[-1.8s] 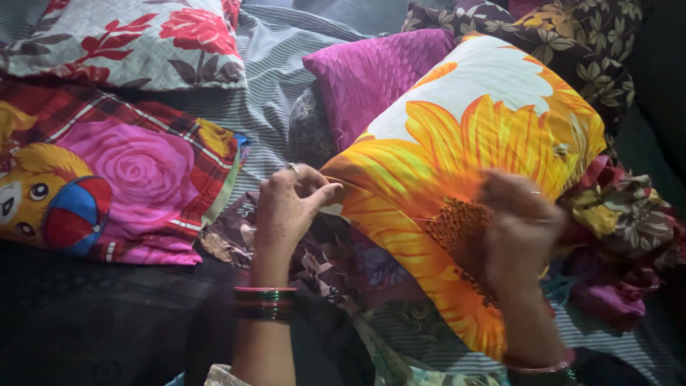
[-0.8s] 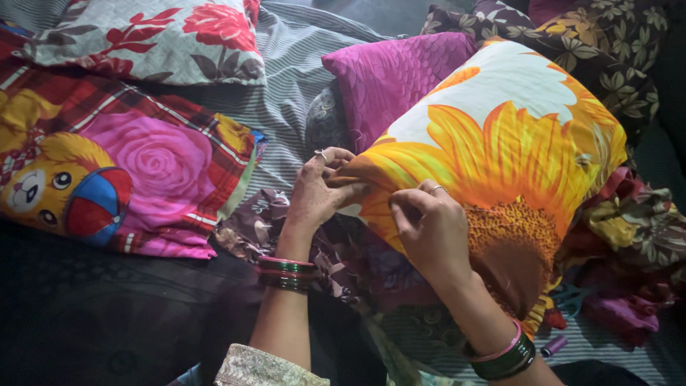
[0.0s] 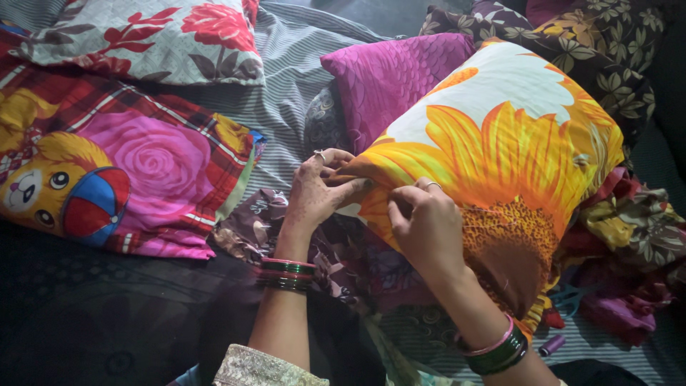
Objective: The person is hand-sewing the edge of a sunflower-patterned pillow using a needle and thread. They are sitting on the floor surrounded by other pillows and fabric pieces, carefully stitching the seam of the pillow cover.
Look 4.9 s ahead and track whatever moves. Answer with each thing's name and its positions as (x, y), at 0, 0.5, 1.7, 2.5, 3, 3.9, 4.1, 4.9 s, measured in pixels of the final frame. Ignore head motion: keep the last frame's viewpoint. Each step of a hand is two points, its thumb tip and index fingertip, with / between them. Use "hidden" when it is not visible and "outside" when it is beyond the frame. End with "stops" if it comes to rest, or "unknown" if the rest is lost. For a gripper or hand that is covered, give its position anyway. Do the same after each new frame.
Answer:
sewing needle with thread: (387, 192) (389, 193) (375, 188) (380, 189) (378, 187) (371, 187) (362, 186) (460, 163)
left hand: (368, 185)/(353, 160) (366, 183)/(354, 162) (358, 186)/(357, 182) (362, 186)/(365, 186) (360, 184)/(360, 186) (367, 182)/(367, 184) (346, 169)/(349, 176) (369, 178)/(369, 167)
right hand: (391, 202)/(392, 195) (395, 202)/(396, 196) (383, 200)/(382, 188) (393, 212)/(391, 201) (388, 203)/(385, 188) (381, 190)/(378, 190) (378, 187)/(380, 187) (478, 174)/(466, 162)

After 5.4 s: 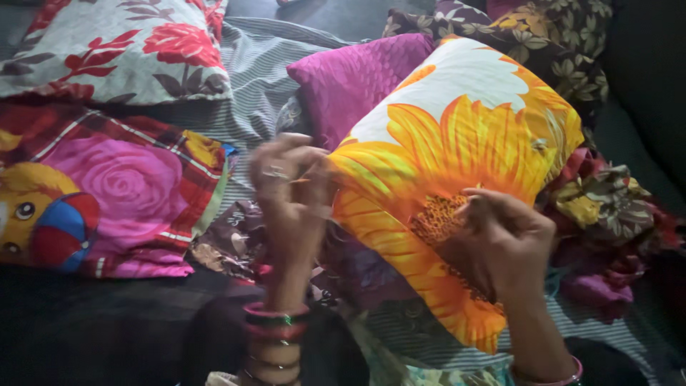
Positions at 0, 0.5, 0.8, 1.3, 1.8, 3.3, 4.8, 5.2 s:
sunflower-patterned pillow: (456, 172) (456, 172) (449, 177) (476, 188) (490, 185) (470, 185) stops
sewing needle with thread: (463, 193) (487, 236) (296, 201) (320, 218) (412, 241) (362, 234) (400, 213) (386, 231)
left hand: (326, 162)/(316, 165) (388, 199)/(402, 207) (291, 192)/(302, 188) (314, 218)/(323, 219) (407, 250)/(418, 244) (335, 245)/(324, 231) (345, 238)/(337, 232) (350, 235)/(344, 233)
right hand: (476, 202)/(471, 193) (499, 258)/(498, 240) (476, 267)/(458, 260) (505, 319)/(501, 287) (508, 277)/(503, 255) (395, 235)/(380, 230) (415, 228)/(404, 213) (406, 250)/(398, 240)

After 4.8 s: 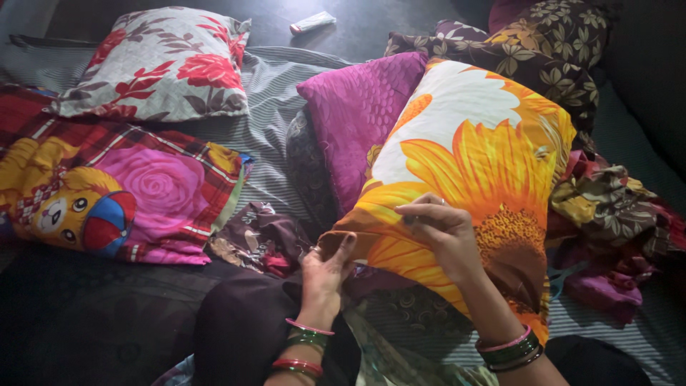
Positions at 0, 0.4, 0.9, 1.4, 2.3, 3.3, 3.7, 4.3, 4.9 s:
sewing needle with thread: (396, 211) (384, 228) (387, 240) (381, 237) (379, 232) (374, 229) (378, 233) (375, 231) (374, 229)
right hand: (409, 225)/(399, 211) (402, 245)/(395, 235) (394, 249)/(390, 239) (393, 245)/(387, 236) (392, 242)/(384, 234) (378, 239)/(379, 231) (389, 249)/(387, 237) (392, 243)/(384, 236) (390, 239)/(383, 237)

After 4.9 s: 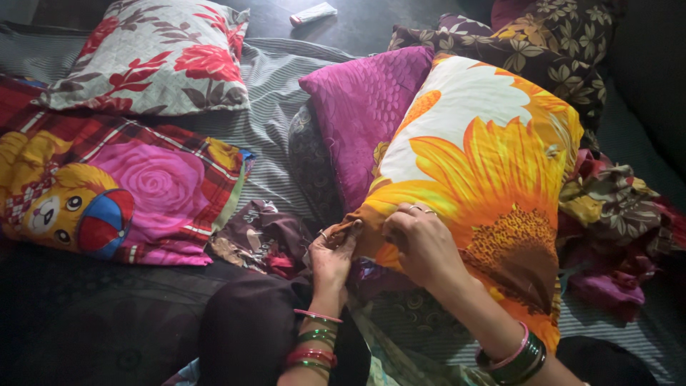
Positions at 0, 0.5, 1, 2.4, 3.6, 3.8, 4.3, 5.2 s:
sewing needle with thread: (379, 226) (376, 227) (374, 228) (374, 231) (375, 219) (420, 198) (540, 201) (496, 204)
left hand: (357, 231)/(353, 223) (348, 231)/(321, 227) (359, 236)/(354, 230) (361, 232)/(361, 230) (377, 227)/(374, 221) (367, 230)/(369, 233) (315, 239)/(318, 239) (324, 231)/(329, 235)
right hand: (396, 236)/(389, 234) (388, 235)/(384, 233) (389, 234)/(387, 235) (394, 243)/(384, 231) (391, 236)/(375, 227) (434, 204)/(421, 200) (556, 207)/(545, 199) (505, 207)/(497, 201)

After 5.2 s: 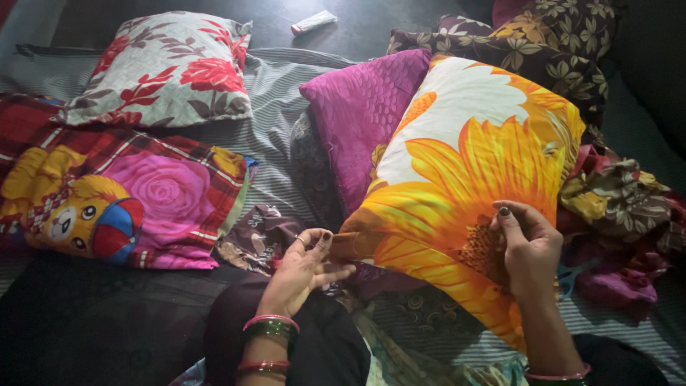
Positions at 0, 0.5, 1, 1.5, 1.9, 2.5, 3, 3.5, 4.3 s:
sewing needle with thread: (495, 207) (496, 206) (453, 215) (378, 231) (374, 233) (367, 234) (368, 239) (363, 235) (359, 233)
left hand: (324, 235)/(330, 238) (341, 232)/(347, 232) (340, 230)/(340, 230) (350, 246)/(343, 229) (349, 237)/(348, 231) (347, 234)/(347, 230) (346, 234)/(345, 230) (348, 234)/(346, 232) (347, 232)/(346, 220)
right hand: (504, 210)/(497, 204) (505, 211)/(498, 205) (474, 237)/(461, 213) (390, 240)/(383, 230) (388, 243)/(380, 233) (384, 248)/(373, 237) (379, 250)/(372, 238) (374, 242)/(370, 233) (374, 238)/(365, 232)

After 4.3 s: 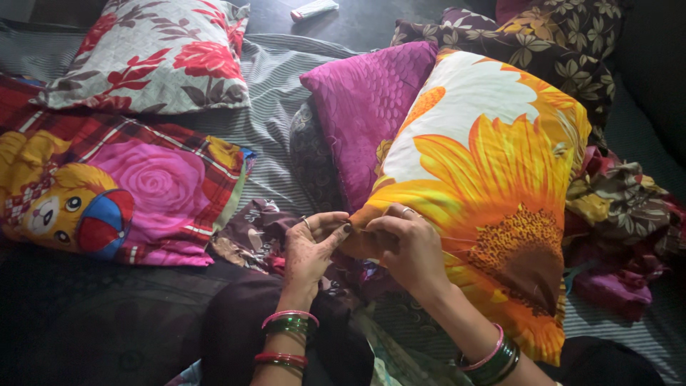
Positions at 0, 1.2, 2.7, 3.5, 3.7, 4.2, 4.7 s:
left hand: (348, 228)/(346, 216) (343, 230)/(338, 215) (344, 232)/(337, 209) (347, 236)/(350, 232) (347, 239)/(349, 236) (347, 231)/(350, 232) (340, 226)/(344, 225)
right hand: (377, 235)/(367, 228) (369, 231)/(366, 227) (373, 235)/(369, 231) (372, 234)/(368, 228) (368, 232)/(368, 227) (363, 237)/(358, 234) (370, 239)/(372, 240)

